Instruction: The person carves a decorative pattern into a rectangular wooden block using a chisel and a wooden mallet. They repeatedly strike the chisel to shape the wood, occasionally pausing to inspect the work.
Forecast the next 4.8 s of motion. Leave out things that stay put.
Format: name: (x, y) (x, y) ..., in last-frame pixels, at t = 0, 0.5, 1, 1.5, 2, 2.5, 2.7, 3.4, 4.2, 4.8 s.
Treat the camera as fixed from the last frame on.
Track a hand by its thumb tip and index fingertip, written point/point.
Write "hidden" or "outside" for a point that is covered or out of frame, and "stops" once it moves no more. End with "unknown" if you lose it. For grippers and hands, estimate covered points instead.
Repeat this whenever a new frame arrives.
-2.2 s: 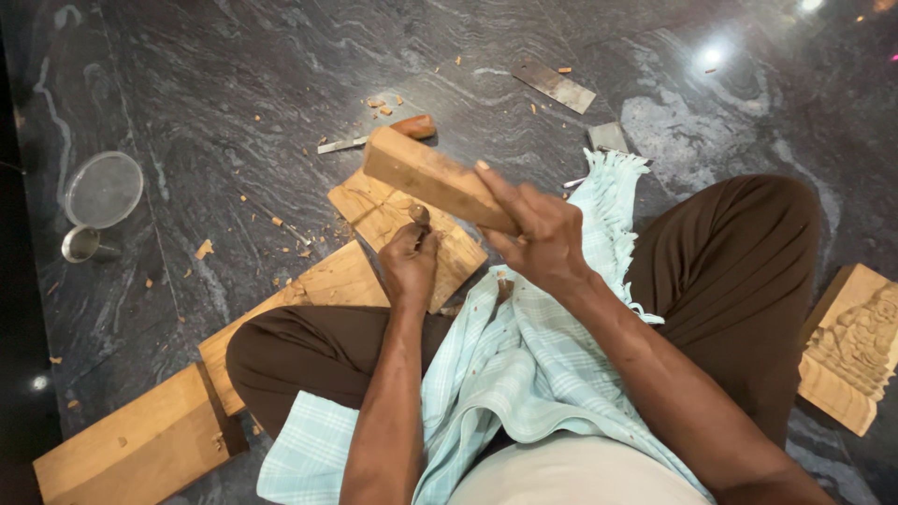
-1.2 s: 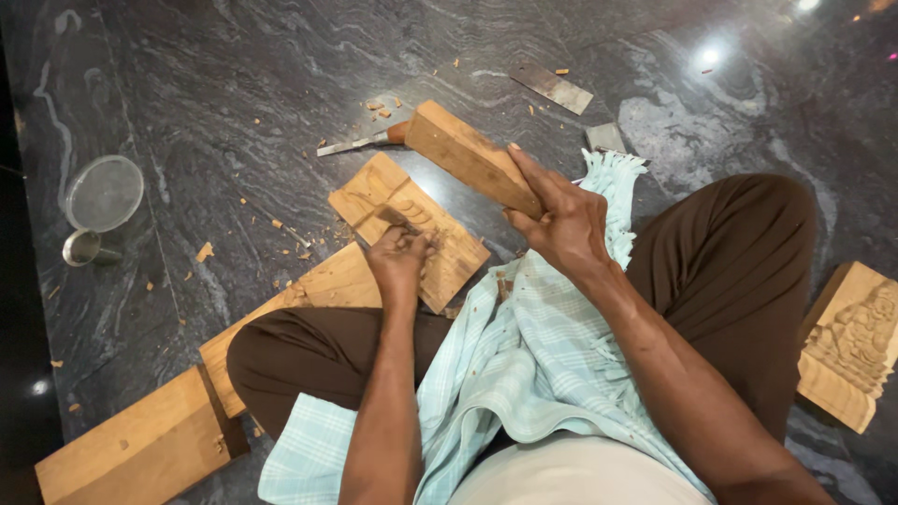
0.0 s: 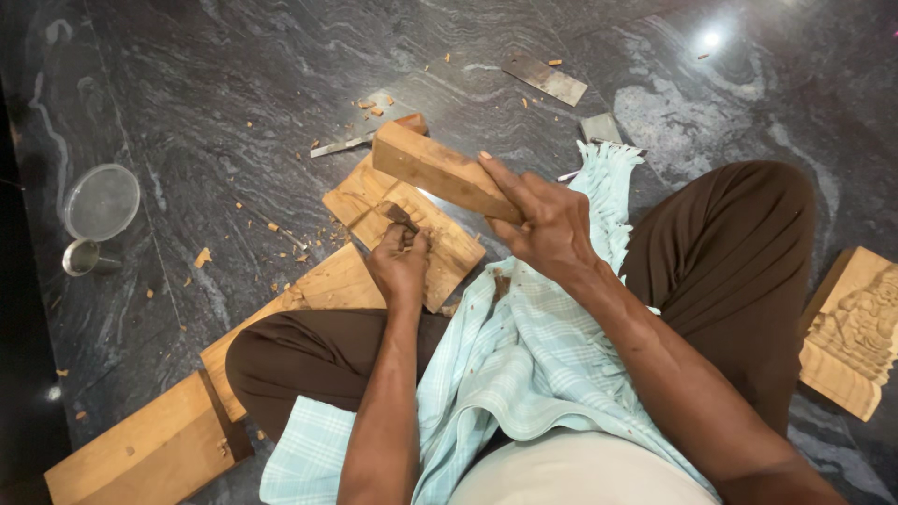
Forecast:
wooden block mallet: (452, 174) (450, 174) (448, 171) (445, 173) (435, 204) (485, 167) (479, 179) (465, 187) (440, 203) (451, 196)
small thin dark-handled chisel: (401, 219) (401, 220) (408, 219) (412, 219) (418, 233) (364, 226) (388, 226) (397, 224) (398, 237) (401, 231)
left hand: (424, 232)/(419, 235) (424, 231)/(418, 233) (428, 233)/(420, 236) (426, 232)/(421, 232) (428, 235)/(424, 226) (391, 233)/(386, 229) (411, 237)/(407, 232) (417, 238)/(418, 235) stops
right hand: (494, 219)/(486, 155) (491, 223)/(484, 156) (490, 216)/(485, 153) (486, 220)/(483, 155) (483, 230)/(459, 184) (514, 223)/(523, 150) (513, 232)/(515, 163) (501, 236)/(496, 169) (494, 237)/(480, 184) (504, 234)/(487, 176)

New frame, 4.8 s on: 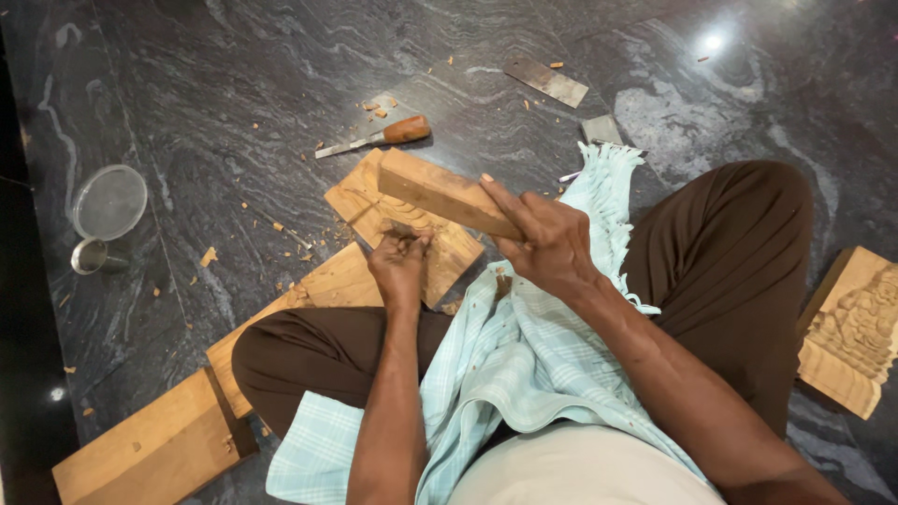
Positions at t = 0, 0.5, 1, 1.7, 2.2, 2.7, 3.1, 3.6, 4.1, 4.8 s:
wooden block mallet: (452, 196) (427, 212) (430, 206) (458, 183) (426, 216) (473, 172) (466, 175) (480, 175) (507, 186) (500, 186)
small thin dark-handled chisel: (403, 231) (415, 242) (416, 236) (406, 232) (413, 243) (370, 233) (415, 228) (377, 231) (357, 229) (352, 227)
left hand: (424, 238)/(420, 232) (426, 237)/(423, 227) (428, 237)/(423, 228) (422, 241)/(423, 232) (422, 240)/(419, 226) (397, 234)/(387, 232) (429, 231)/(421, 221) (400, 226)/(393, 224) (374, 223)/(372, 224) (365, 228)/(361, 217)
right hand: (504, 234)/(487, 177) (487, 242)/(462, 197) (486, 241)/(466, 186) (501, 230)/(497, 168) (480, 248)/(457, 202) (502, 229)/(511, 160) (499, 228)/(503, 160) (498, 229)/(513, 163) (504, 218)/(507, 210) (498, 223)/(511, 204)

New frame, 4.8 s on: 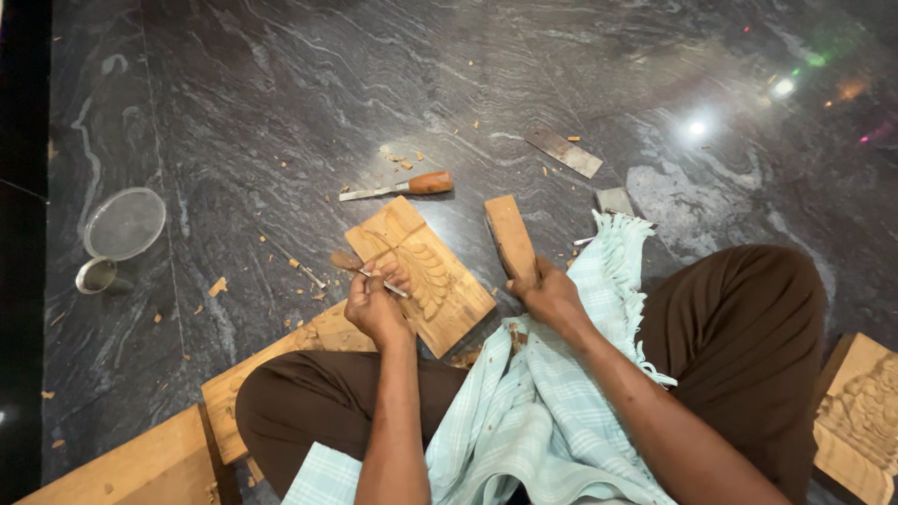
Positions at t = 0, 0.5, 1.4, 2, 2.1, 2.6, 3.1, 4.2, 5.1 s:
small thin dark-handled chisel: (365, 272) (481, 290) (529, 225) (535, 219) (533, 222) (514, 239) hidden hidden hidden
wooden block with carved leaf pattern: (420, 275) (420, 275) (411, 269) (392, 262) (389, 279) (461, 267) (513, 258) (562, 208) (587, 200)
left hand: (377, 274)/(375, 263) (477, 300)/(471, 295) (489, 275)/(394, 279) (340, 297)/(373, 245) (346, 303)/(393, 252) (503, 297)/(425, 268) (480, 285)/(420, 268) (331, 206)/(277, 219) (549, 287)/(538, 256)
right hand: (509, 281)/(522, 263) (498, 296)/(484, 259) (523, 250)/(520, 243) (526, 246)/(523, 239) (527, 247)/(525, 240) (518, 255)/(508, 247) (528, 254)/(530, 242) (580, 212)/(587, 198) (607, 208)/(614, 193)

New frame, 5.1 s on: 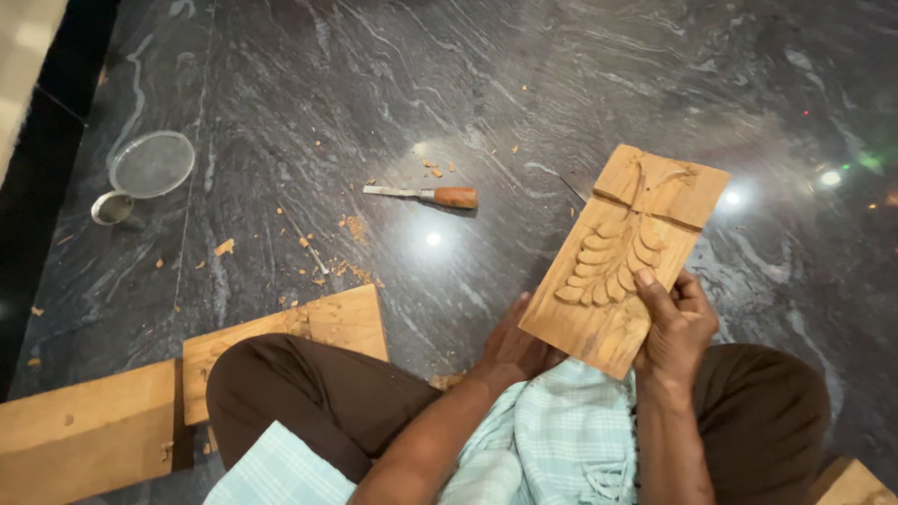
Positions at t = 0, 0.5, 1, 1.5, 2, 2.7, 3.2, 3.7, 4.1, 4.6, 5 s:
small thin dark-handled chisel: hidden hidden hidden hidden hidden hidden (492, 253) (460, 266) (465, 261) (481, 254) (494, 256)
wooden block with carved leaf pattern: (624, 261) (615, 264) (502, 264) (498, 227) (572, 211) (446, 267) (425, 278) (418, 284) (421, 282) (425, 299) (425, 299)
left hand: (557, 335)/(554, 300) (495, 331)/(471, 282) (479, 365)/(459, 340) (485, 393)/(476, 386) (526, 338)/(482, 283) (509, 373)/(516, 366) (504, 374)/(510, 380) stops
right hand: (646, 276)/(656, 262) (638, 278)/(649, 267) (516, 268)/(522, 244) (523, 235)/(524, 215) (597, 223)/(608, 200) (459, 259)/(464, 246) (492, 268)/(486, 262) (465, 289)/(454, 278) (470, 286)/(461, 268) (486, 269)/(490, 244) (496, 273)/(497, 257)

